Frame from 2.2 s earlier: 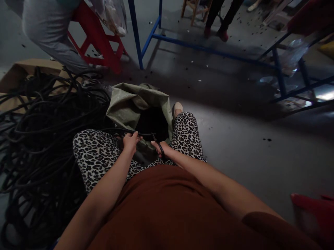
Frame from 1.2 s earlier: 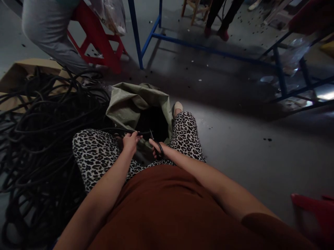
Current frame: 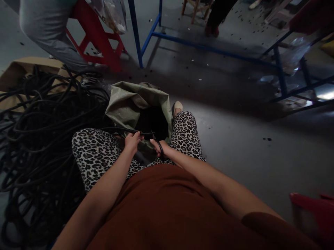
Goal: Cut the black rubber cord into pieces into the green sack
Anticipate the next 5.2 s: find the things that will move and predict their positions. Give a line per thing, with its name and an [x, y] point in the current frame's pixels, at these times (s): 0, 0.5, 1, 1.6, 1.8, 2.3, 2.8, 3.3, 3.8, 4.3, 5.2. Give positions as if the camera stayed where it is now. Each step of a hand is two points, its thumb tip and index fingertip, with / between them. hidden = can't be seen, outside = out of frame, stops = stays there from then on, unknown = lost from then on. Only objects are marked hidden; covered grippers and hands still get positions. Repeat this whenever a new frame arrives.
black-handled scissors: [157, 143] [155, 143] [155, 142] [155, 142] [155, 141] [156, 143] [156, 142] [158, 139] [166, 129] [168, 133] [163, 137]
black rubber cord: [129, 130] [127, 129] [128, 131] [129, 130] [129, 130] [130, 129] [129, 129] [117, 123] [126, 120] [131, 142] [118, 152]
left hand: [140, 132]/[139, 133] [138, 131]/[137, 131] [140, 132]/[139, 132] [141, 133]/[140, 132] [141, 133]/[140, 132] [143, 132]/[141, 131] [141, 132]/[140, 131] [128, 122]/[126, 122] [149, 119]/[147, 118] [160, 148]/[158, 150] [140, 143]/[142, 138]
right hand: [150, 140]/[153, 148] [150, 140]/[152, 151] [149, 139]/[150, 150] [149, 138]/[151, 149] [149, 138]/[151, 149] [148, 139]/[151, 148] [150, 139]/[152, 147] [152, 137]/[153, 144] [161, 120]/[155, 130] [158, 132]/[160, 136] [157, 139]/[159, 144]

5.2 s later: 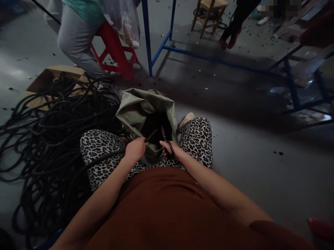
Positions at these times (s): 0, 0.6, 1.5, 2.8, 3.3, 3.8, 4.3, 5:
black-handled scissors: [166, 140] [161, 145] [162, 145] [163, 146] [164, 145] stops
right hand: [160, 142]/[162, 147] [155, 147]/[162, 152] [155, 147]/[162, 152] stops

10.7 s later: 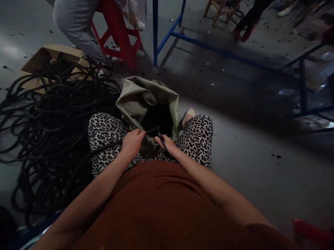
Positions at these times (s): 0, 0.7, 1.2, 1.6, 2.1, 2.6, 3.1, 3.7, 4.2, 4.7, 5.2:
black rubber cord: [120, 142] [123, 142] [125, 141] [125, 142] [124, 142] [125, 142] stops
left hand: [141, 137]/[145, 133] [147, 135]/[147, 132] [148, 136]/[149, 134] [147, 137]/[147, 136] [146, 135]/[147, 133] [148, 137]/[148, 134] stops
right hand: [155, 138]/[159, 138] [155, 138]/[159, 143] [155, 137]/[158, 146] [155, 138]/[159, 146] [154, 139]/[157, 145] unknown

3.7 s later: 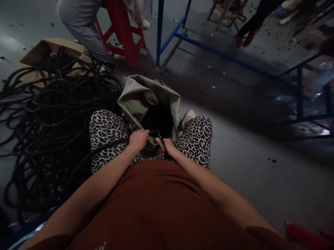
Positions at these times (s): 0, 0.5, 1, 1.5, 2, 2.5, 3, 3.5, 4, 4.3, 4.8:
black rubber cord: [126, 140] [126, 140] [126, 141] [127, 141] [127, 140] [126, 140] [126, 141] [126, 141] [117, 143] [119, 143] [120, 142]
left hand: [148, 135]/[149, 133] [148, 135]/[149, 132] [149, 136]/[150, 133] [149, 136]/[151, 133] [149, 136]/[150, 133] [148, 134]/[147, 131] [148, 136]/[148, 133] [149, 136]/[149, 134] [141, 136]/[141, 132] [143, 137]/[143, 135] [143, 138]/[143, 137]

